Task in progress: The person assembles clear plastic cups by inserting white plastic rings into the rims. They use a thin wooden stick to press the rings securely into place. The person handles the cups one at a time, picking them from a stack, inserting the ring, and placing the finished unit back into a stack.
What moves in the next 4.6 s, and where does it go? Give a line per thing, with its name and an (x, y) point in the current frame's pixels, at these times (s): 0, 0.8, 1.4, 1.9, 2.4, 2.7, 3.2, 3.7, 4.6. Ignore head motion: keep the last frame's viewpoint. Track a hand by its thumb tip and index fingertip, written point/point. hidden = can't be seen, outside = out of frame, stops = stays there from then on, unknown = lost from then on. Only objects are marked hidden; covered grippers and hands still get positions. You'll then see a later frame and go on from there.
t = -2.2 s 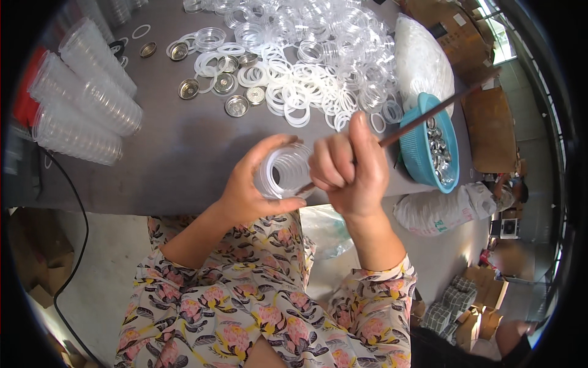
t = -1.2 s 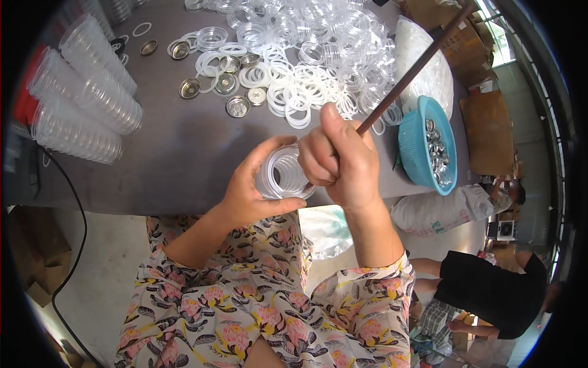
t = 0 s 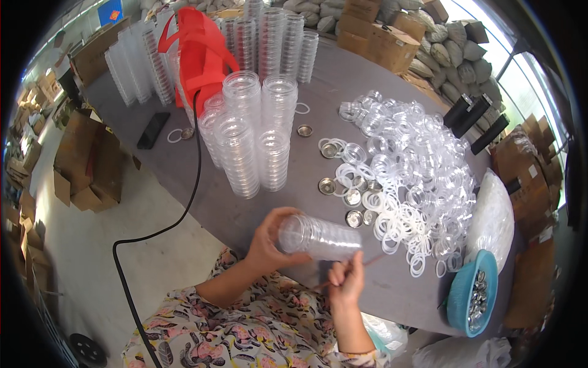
thin wooden stick: (349, 273) (329, 245) (313, 248) (382, 286) (384, 299) (378, 305) (382, 302) stops
stack of clear plastic cups: (320, 238) (308, 217) (287, 184) stops
clear plastic cup: (354, 154) (354, 154) (354, 154) (349, 154) (370, 273) stops
white plastic ring: hidden hidden hidden hidden hidden (384, 237) (389, 240) (371, 276) (371, 277)
left hand: (311, 257)/(300, 213) (316, 235)/(301, 192) (310, 240)/(314, 215) (354, 166)/(348, 154) (362, 278)/(374, 268) (380, 235)/(388, 230) (374, 245)/(384, 241) (359, 278)/(370, 279) (358, 286)/(371, 282)
right hand: (361, 251)/(352, 261) (317, 235)/(318, 221) (345, 220)/(325, 215) (390, 272)/(383, 263) (391, 277)/(398, 269) (388, 277)/(393, 270) (391, 279)/(395, 272) stops

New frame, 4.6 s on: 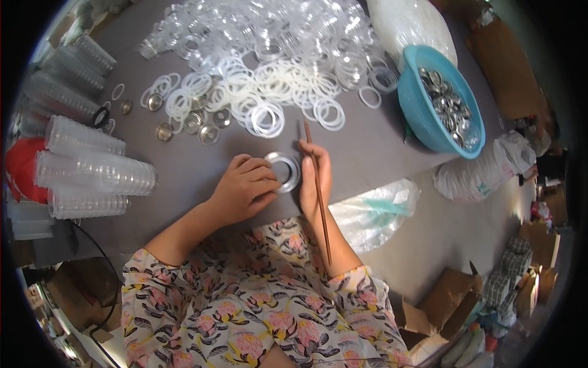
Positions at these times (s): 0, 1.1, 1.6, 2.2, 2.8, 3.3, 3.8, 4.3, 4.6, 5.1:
thin wooden stick: (319, 191) (307, 204) (275, 205) (308, 203) (317, 202) stops
clear plastic cup: (280, 172) (279, 175) (276, 169) (295, 148) stops
clear plastic cup: hidden (246, 61) (232, 91) (262, 172) stops
white plastic ring: (280, 171) (279, 174) (276, 168) (295, 147) stops
white plastic ring: hidden hidden hidden hidden (266, 125) (261, 169) stops
left hand: (270, 194)/(276, 181) (245, 76)/(243, 56) (239, 98)/(239, 86) (251, 187)/(256, 170) (252, 145)/(257, 138) (251, 183)/(256, 176) (249, 162)/(247, 158) (259, 181)/(260, 175) (218, 77)/(212, 63) (198, 79)/(193, 74)
right hand: (306, 160)/(305, 148) (300, 179)/(306, 166) (265, 191)/(267, 177) (291, 181)/(296, 170) (301, 181)/(304, 171) stops

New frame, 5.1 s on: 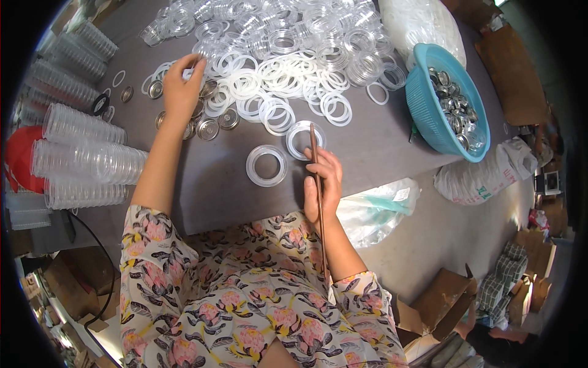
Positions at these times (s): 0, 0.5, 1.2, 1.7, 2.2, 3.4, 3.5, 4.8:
clear plastic cup: (208, 57) (221, 152) stops
white plastic ring: hidden hidden hidden hidden hidden (174, 92) (173, 94) (187, 171)
left hand: (205, 65)/(200, 61) (217, 127)/(219, 115) (207, 137)/(204, 128) (206, 150)/(203, 147) (250, 53)/(265, 37) (179, 107)/(175, 103) (179, 108)/(176, 103) (175, 170)/(171, 167)

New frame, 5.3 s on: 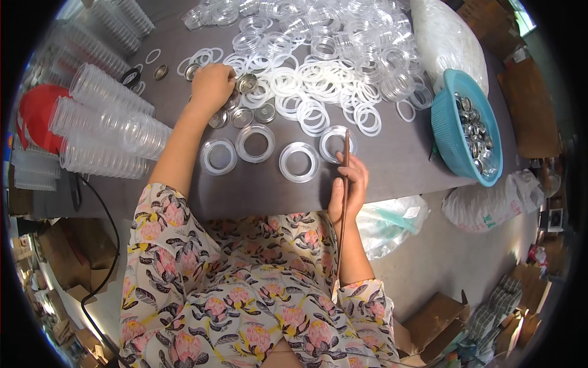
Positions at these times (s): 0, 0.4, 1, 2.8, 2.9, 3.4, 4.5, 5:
thin wooden stick: (345, 202) (343, 204) (341, 203) (341, 207) (341, 207) (341, 205) (340, 218) (330, 203)
clear plastic cup: hidden (256, 45) (259, 195) (252, 185) stops
clear plastic cup: hidden hidden hidden hidden hidden hidden (331, 196) (315, 181)
left hand: (232, 83)/(232, 78) (248, 51)/(249, 42) (236, 181)/(249, 179) (241, 198)/(247, 192) (241, 203)/(247, 198) (255, 162)/(260, 152) (309, 172)/(317, 168) (257, 58)/(259, 50)
right hand: (336, 178)/(340, 170) (335, 177)/(338, 171) (329, 178)/(338, 170) (335, 178)/(340, 170) (335, 178)/(340, 170) (333, 178)/(339, 171) (303, 209)/(340, 193) (296, 197)/(326, 175)

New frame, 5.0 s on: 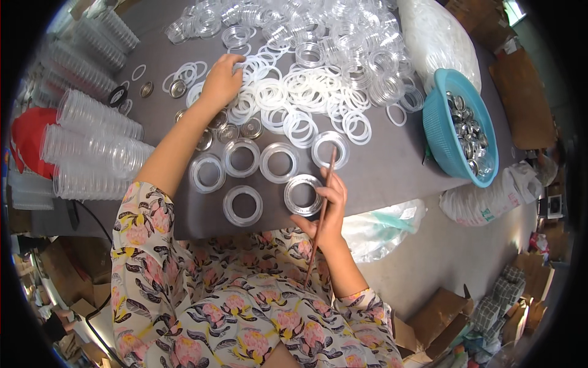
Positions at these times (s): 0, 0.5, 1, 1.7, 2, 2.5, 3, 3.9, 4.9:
thin wooden stick: (322, 216) (319, 215) (317, 210) (313, 204) (285, 154) (289, 134) (368, 203) (359, 213) (353, 231)
clear plastic cup: hidden hidden hidden (228, 51) (253, 91) (284, 97) (338, 158) (353, 171) (341, 171)
white plastic ring: hidden hidden hidden hidden (229, 90) (217, 80) (217, 102) (220, 171) (339, 154)
left hand: (240, 70)/(242, 61) (240, 67)/(238, 63) (231, 55)/(235, 44) (223, 47)/(223, 43) (234, 81)/(233, 74) (218, 84)/(211, 86) (214, 107)/(206, 113) (222, 175)/(213, 181) (326, 162)/(322, 162)
right hand: (287, 211)/(316, 189) (291, 208)/(315, 192) (288, 202)/(311, 189) (296, 192)/(313, 185) (272, 143)/(287, 132) (301, 107)/(304, 102) (353, 167)/(355, 166) (361, 179)/(376, 179) (353, 197)/(363, 190)

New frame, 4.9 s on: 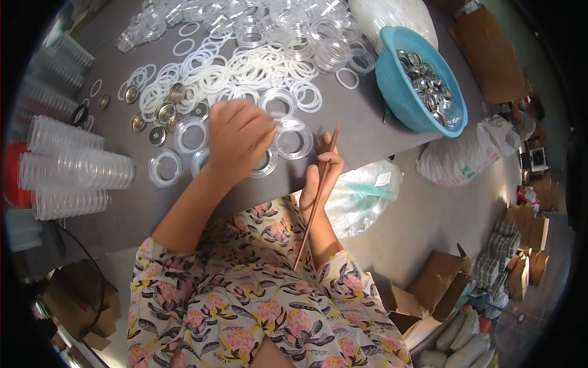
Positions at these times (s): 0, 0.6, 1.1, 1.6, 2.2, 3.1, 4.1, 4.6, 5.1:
thin wooden stick: (316, 200) (313, 196) (315, 197) (322, 198) (255, 144) (260, 155) (253, 169) (245, 128) (282, 168)
clear plastic cup: (201, 163) (201, 163) (201, 163) (215, 188) (206, 197) (208, 193) (209, 193) (212, 189) (216, 187)
white plastic ring: (201, 162) (201, 162) (201, 162) (213, 188) (204, 197) (206, 192) (207, 193) (211, 189) (216, 186)
white plastic ring: (283, 122) (294, 141) stops
left hand: (272, 134)/(266, 133) (279, 149)/(280, 146) (276, 154)/(282, 142) (216, 208)/(218, 202) (236, 210)/(202, 170) (233, 207)/(209, 190) (233, 207)/(198, 173) (234, 206)/(198, 172) (183, 190)/(174, 179)
right hand: (309, 165)/(319, 156) (304, 159)/(315, 153) (310, 157)/(318, 151) (315, 166)/(281, 196) (218, 141)/(222, 181) (222, 148)/(231, 191) (212, 152)/(219, 191) (208, 123)/(210, 164) (262, 136)/(252, 179)

